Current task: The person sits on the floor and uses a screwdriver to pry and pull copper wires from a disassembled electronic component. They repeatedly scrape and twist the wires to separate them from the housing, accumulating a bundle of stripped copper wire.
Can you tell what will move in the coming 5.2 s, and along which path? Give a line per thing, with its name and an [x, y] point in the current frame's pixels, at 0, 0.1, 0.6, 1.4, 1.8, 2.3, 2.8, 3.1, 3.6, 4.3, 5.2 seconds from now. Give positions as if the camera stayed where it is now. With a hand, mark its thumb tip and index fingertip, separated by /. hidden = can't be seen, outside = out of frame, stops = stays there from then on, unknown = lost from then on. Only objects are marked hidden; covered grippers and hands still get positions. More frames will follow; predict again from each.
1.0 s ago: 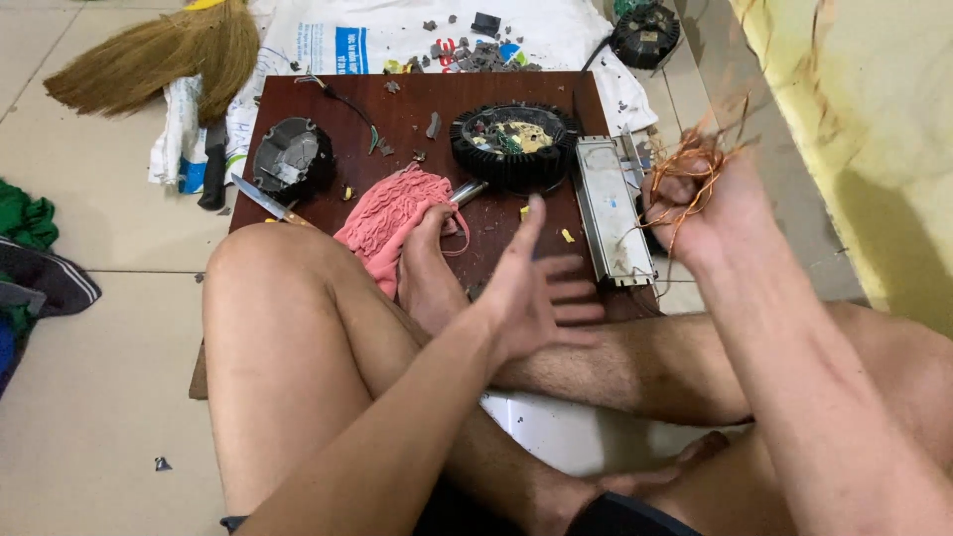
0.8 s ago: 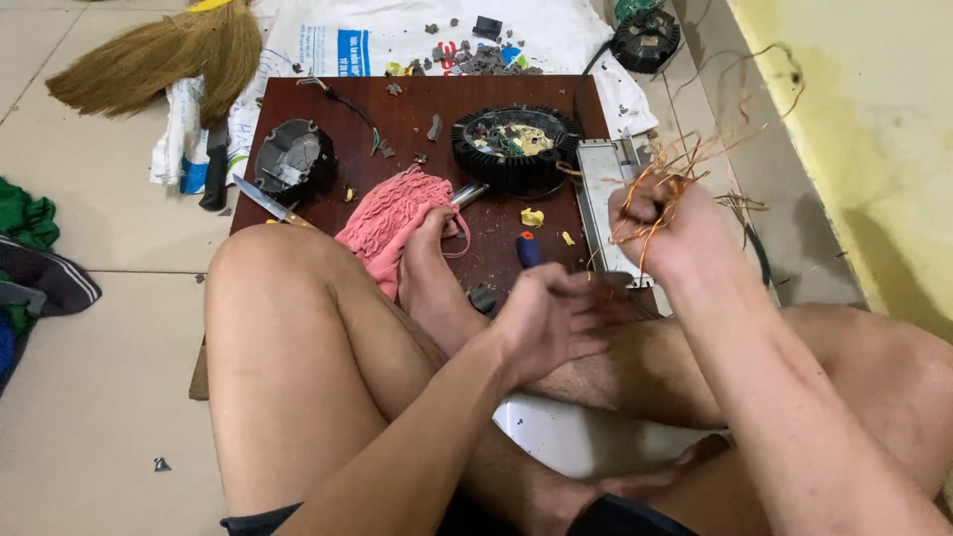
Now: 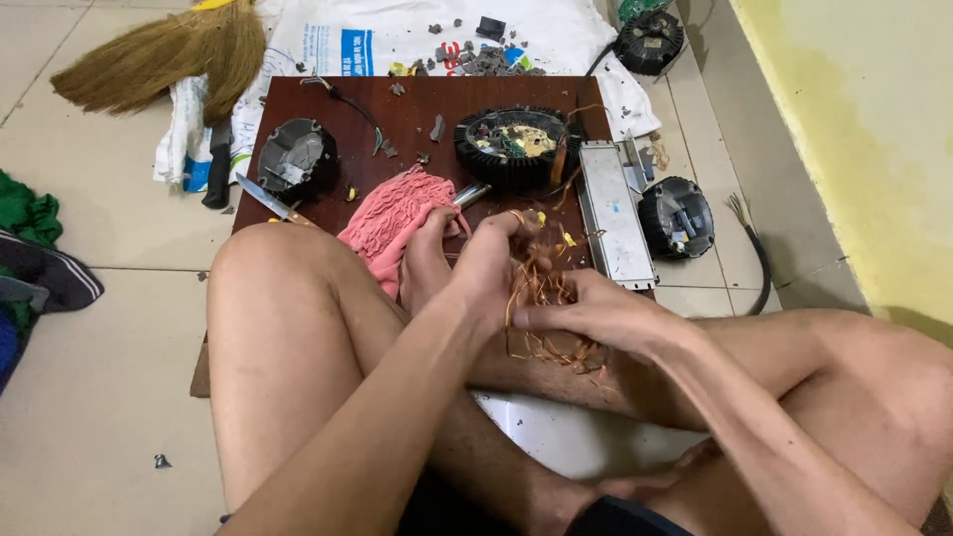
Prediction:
bundle of copper wire: [542, 293] [554, 284] [629, 241] [505, 240] [495, 227] [564, 288] [576, 289] [582, 315] [544, 322] [512, 314] [555, 321]
left hand: [529, 218]/[529, 228] [526, 234]/[520, 220] [506, 164]/[505, 210] [459, 178]/[450, 190] [475, 150]/[484, 151] [548, 277]/[538, 285] [577, 282]/[559, 283] [586, 307]/[552, 264] [540, 302]/[520, 312] [468, 242]/[476, 265] [569, 327]/[548, 320]
right hand: [514, 310]/[547, 284] [540, 300]/[563, 283] [605, 200]/[603, 238] [542, 328]/[547, 323] [538, 296]/[549, 314] [587, 248]/[565, 239] [606, 258]/[593, 249] [627, 258]/[613, 247] [560, 281]/[540, 257] [507, 240]/[464, 268] [558, 283]/[548, 286]

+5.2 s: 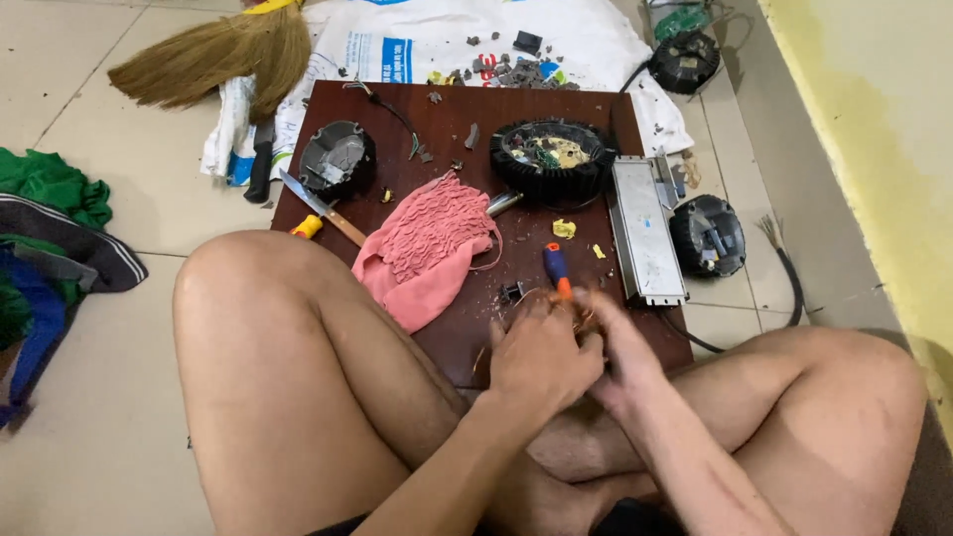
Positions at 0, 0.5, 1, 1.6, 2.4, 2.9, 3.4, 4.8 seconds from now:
bundle of copper wire: [581, 331] [632, 320] [567, 353] [626, 327] [764, 215] [776, 219] stops
small black transformer core: [509, 293] [509, 293] [509, 293] [509, 293] [494, 281] [617, 267] [747, 241] hidden
pink fringed cloth: [424, 249] [424, 249] [424, 249] [424, 249] [424, 249] [424, 249] [424, 249] [417, 217]
left hand: [596, 338]/[574, 329] [604, 275]/[550, 290] [554, 297]/[598, 317] [567, 278]/[574, 306] [502, 326]/[497, 313] [598, 284]/[591, 264] [571, 308]/[563, 290] [411, 226]/[410, 220]
right hand: [586, 294]/[574, 297] [658, 270]/[648, 281] [569, 299]/[569, 318] [674, 282]/[654, 289] [848, 168]/[829, 179] [623, 276]/[611, 266] [725, 239]/[734, 240] [633, 261]/[636, 243]

